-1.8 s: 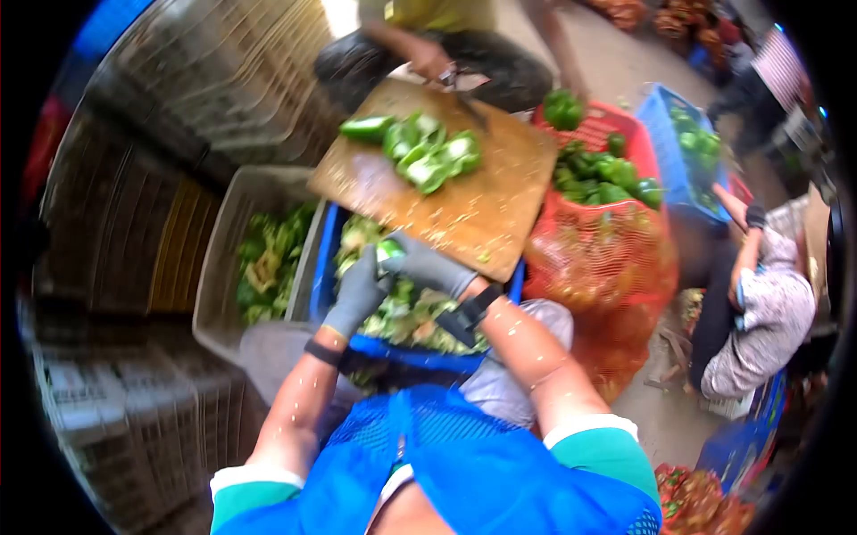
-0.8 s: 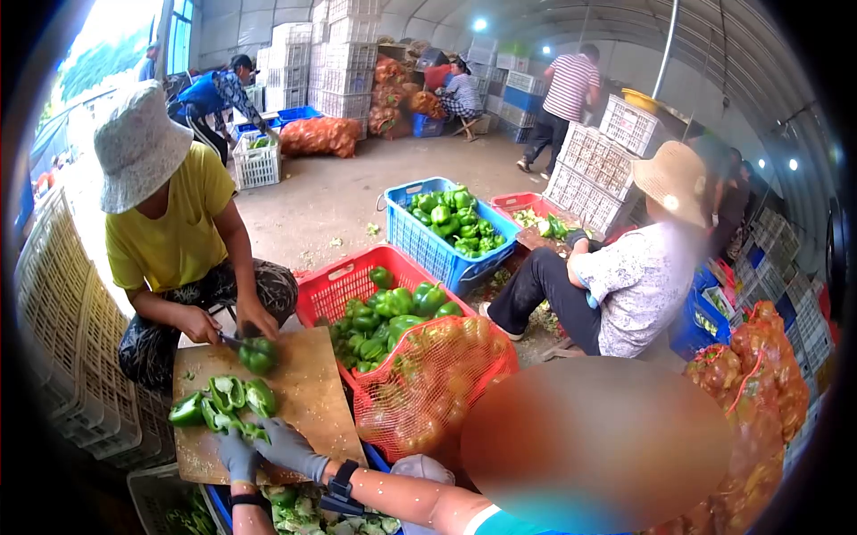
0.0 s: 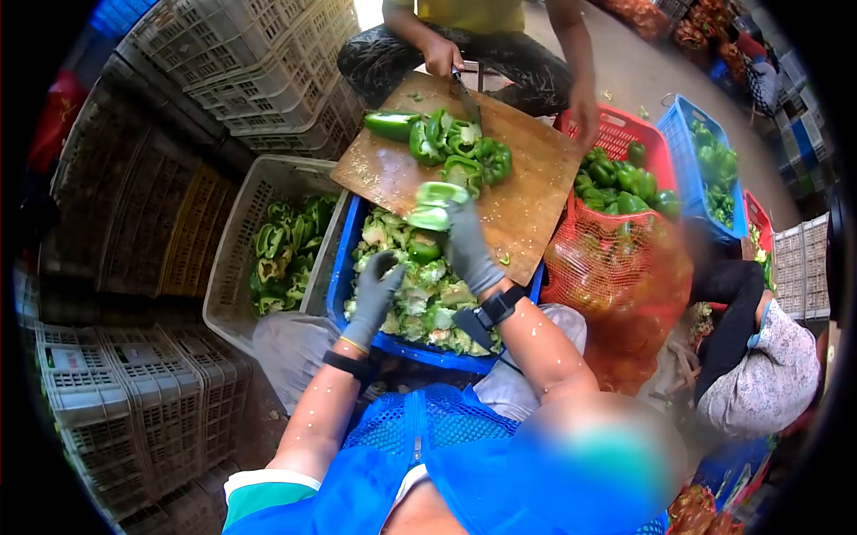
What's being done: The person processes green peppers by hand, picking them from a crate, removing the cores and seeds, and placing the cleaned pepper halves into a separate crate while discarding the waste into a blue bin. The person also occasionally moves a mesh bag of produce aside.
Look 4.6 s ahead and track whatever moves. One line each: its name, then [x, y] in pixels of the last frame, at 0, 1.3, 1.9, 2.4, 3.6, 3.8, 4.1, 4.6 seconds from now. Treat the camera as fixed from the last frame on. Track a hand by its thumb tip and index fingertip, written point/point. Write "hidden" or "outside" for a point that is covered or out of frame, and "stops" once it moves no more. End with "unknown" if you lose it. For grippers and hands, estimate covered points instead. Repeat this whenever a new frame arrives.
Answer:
green pepper half: [462, 174] [435, 198] hidden hidden hidden hidden hidden hidden
green pepper half: [494, 160] [494, 160] [472, 172] [441, 206] hidden hidden hidden hidden
green pepper half: hidden hidden hidden [464, 153] [433, 218] [395, 245] [398, 248] hidden
left hand: [401, 267]/[395, 257] [396, 298]/[394, 278] [483, 186]/[459, 152] [418, 194]/[417, 192] [405, 267]/[407, 245] [395, 254]/[402, 244] [396, 238]/[403, 227] [399, 300]/[397, 286]
right hand: [446, 202]/[443, 194] [446, 187]/[444, 179] [504, 177]/[508, 169] [454, 185]/[448, 176] [444, 235]/[430, 196] [399, 262]/[386, 221] [408, 265]/[388, 227] [453, 190]/[462, 173]

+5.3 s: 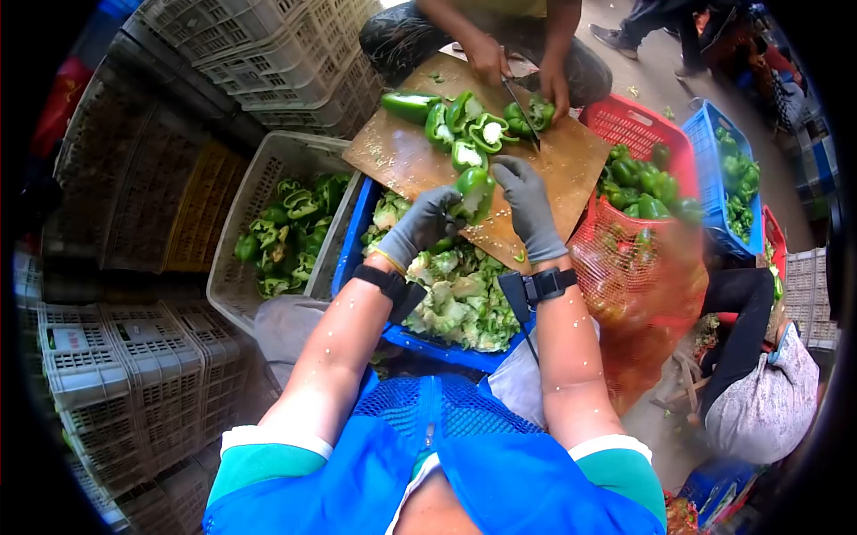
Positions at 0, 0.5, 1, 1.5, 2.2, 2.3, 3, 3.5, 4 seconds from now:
green pepper half: [471, 193] [446, 197] [452, 193] hidden hidden hidden hidden hidden hidden
green pepper half: [469, 155] [469, 155] [469, 155] [453, 188] [434, 250] [436, 248] hidden hidden hidden
green pepper half: hidden hidden hidden [468, 154] [468, 154] [468, 154] [467, 145] [439, 223] [433, 181]
left hand: [459, 191]/[471, 195] [448, 218]/[422, 189] [434, 264]/[431, 234] [454, 211]/[453, 200] [453, 265]/[438, 227] [451, 260]/[434, 231] [478, 169]/[466, 150] [458, 251]/[444, 224] [452, 267]/[432, 234]
right hand: [497, 167]/[493, 162] [439, 216]/[444, 186] [490, 171]/[488, 161] [461, 193]/[457, 194] [425, 241]/[419, 231] [429, 231]/[430, 219] [508, 169]/[509, 162] [432, 217]/[434, 207] [479, 177]/[462, 161]

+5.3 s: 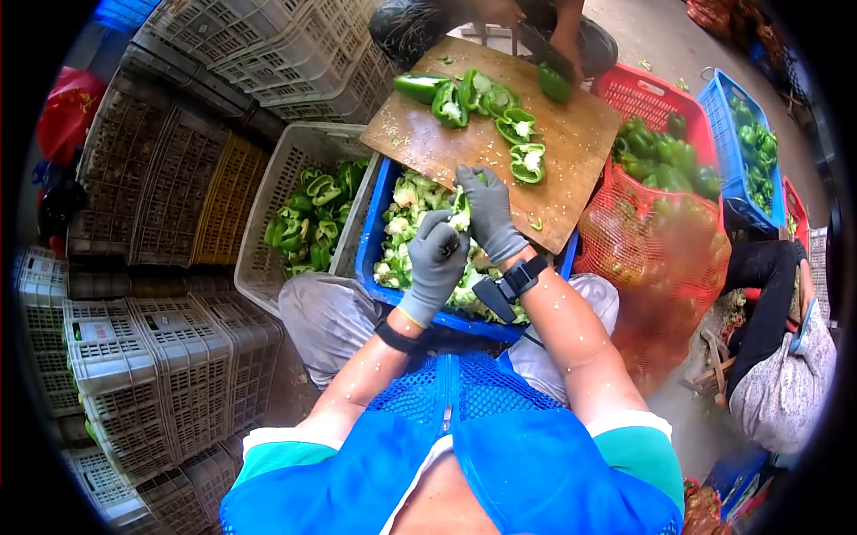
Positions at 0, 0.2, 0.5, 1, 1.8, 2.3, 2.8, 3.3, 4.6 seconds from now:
green pepper half: [462, 207] [484, 177] [282, 197] hidden hidden hidden hidden hidden hidden
green pepper half: [528, 162] [528, 162] [528, 162] [479, 180] [454, 217] [448, 221] hidden hidden hidden
long green pepper half: [420, 87] [420, 87] [420, 87] [420, 87] [420, 87] [420, 87] [458, 156] [440, 227] [295, 212]
left hand: [465, 234]/[455, 241] [472, 265]/[462, 267] [495, 232]/[491, 214] [494, 193]/[482, 167] [457, 233]/[444, 218] [419, 252]/[406, 250] [416, 256]/[404, 238] [408, 230]/[421, 229] [310, 233]/[322, 224]
right hand: [465, 167]/[466, 177] [495, 141]/[488, 152] [487, 155]/[495, 138] [485, 151]/[485, 159] [456, 183]/[461, 189] [459, 190]/[464, 191] [445, 156]/[459, 142] [434, 236]/[442, 205] [491, 194]/[518, 175]

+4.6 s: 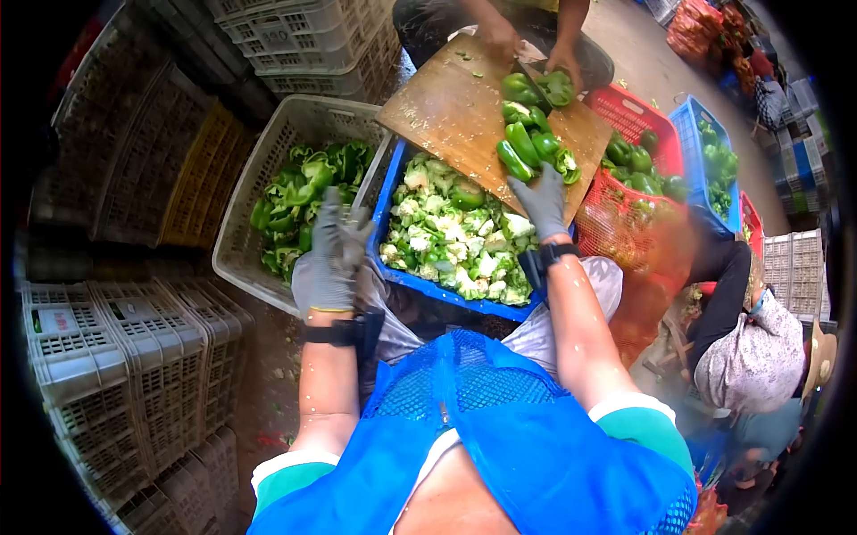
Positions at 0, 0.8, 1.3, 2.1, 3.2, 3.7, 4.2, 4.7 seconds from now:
narrow green pepper piece: [514, 160] [472, 231] [319, 184] hidden hidden hidden hidden hidden
green pepper half: [522, 142] [522, 142] [511, 140] [466, 247] hidden hidden hidden hidden
green pepper half: hidden [539, 144] [539, 144] [539, 144] [392, 210] hidden hidden hidden
green pepper half: hidden hidden hidden [514, 118] [514, 118] [495, 131] [458, 224] [454, 241]
left hand: [338, 202]/[339, 197] [469, 252]/[463, 218] [317, 205]/[339, 193] [479, 250]/[469, 222] [393, 206]/[396, 196] [419, 224]/[430, 220] [446, 190]/[468, 193] [460, 227]/[442, 239]
right hand: [512, 181]/[536, 167] [475, 238]/[480, 215] [502, 176]/[507, 171] [472, 240]/[474, 220] [506, 193]/[500, 198] [489, 136]/[491, 118] [466, 228]/[456, 216] [559, 166]/[566, 154]

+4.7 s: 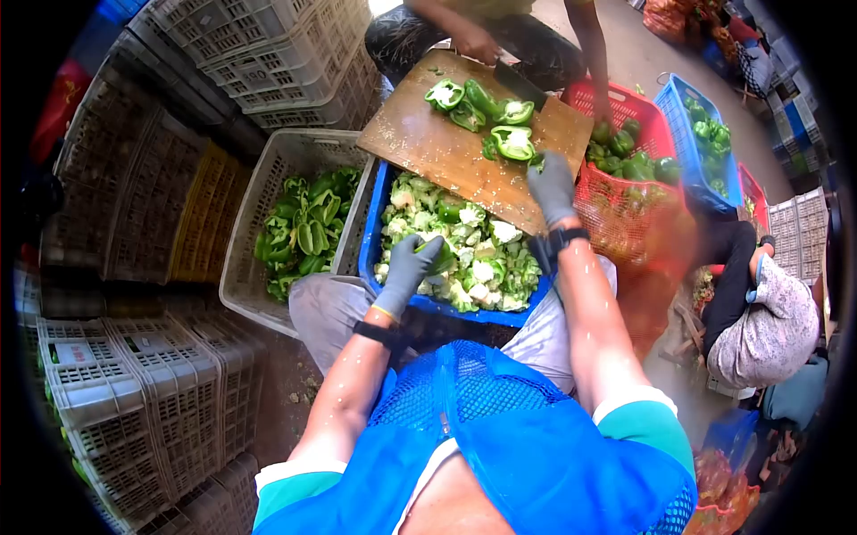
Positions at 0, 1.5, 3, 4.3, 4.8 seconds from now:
green pepper half: [513, 142] [415, 251] hidden hidden hidden
green pepper half: hidden hidden [475, 127] [446, 196] [433, 216]
left hand: [442, 239]/[427, 254] [431, 229]/[442, 225] [346, 205]/[349, 199] [430, 195]/[437, 196] [427, 209]/[440, 199]
right hand: [536, 166]/[543, 153] [460, 262]/[446, 228] [474, 258]/[482, 228] [463, 207]/[463, 191] [458, 197]/[458, 191]

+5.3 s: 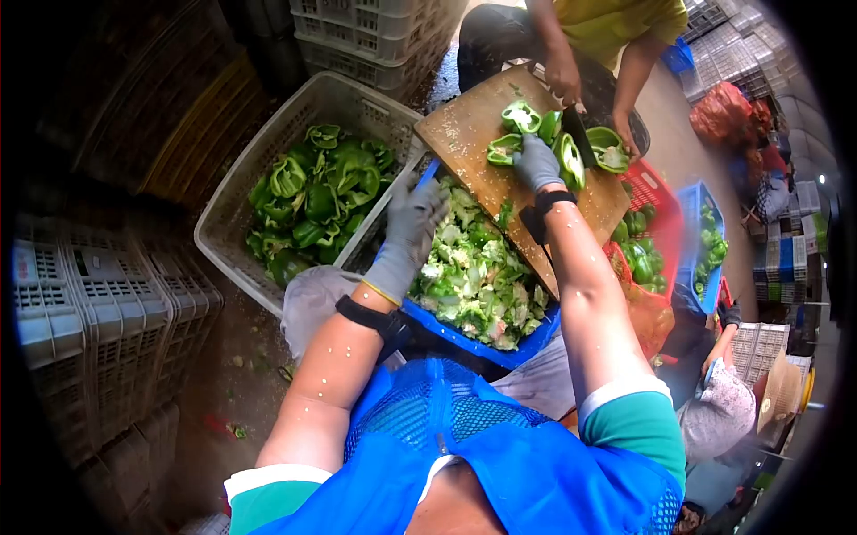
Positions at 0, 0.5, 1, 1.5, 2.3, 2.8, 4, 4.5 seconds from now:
green pepper half: [505, 150] [486, 153] [422, 134] hidden hidden hidden hidden hidden
green pepper half: [521, 118] [521, 118] [521, 118] [457, 162] hidden hidden hidden hidden
green pepper piece: hidden hidden hidden hidden [512, 182] [461, 242] hidden hidden
long green pepper half: [570, 162] [570, 162] [570, 162] [570, 162] [570, 162] [570, 162] [517, 187] [498, 184]
left hand: [430, 177]/[420, 173] [493, 226]/[495, 220] [500, 233]/[500, 226] [426, 167]/[431, 173] [434, 172]/[441, 166] [461, 200]/[470, 204] [478, 208]/[471, 196] [478, 196]/[463, 180]
right hand: [520, 151]/[525, 143] [492, 150]/[493, 143] [459, 105]/[459, 115] [456, 181]/[455, 149] [504, 197]/[522, 171] [463, 247]/[463, 217] [540, 198]/[537, 181] [504, 200]/[528, 176]

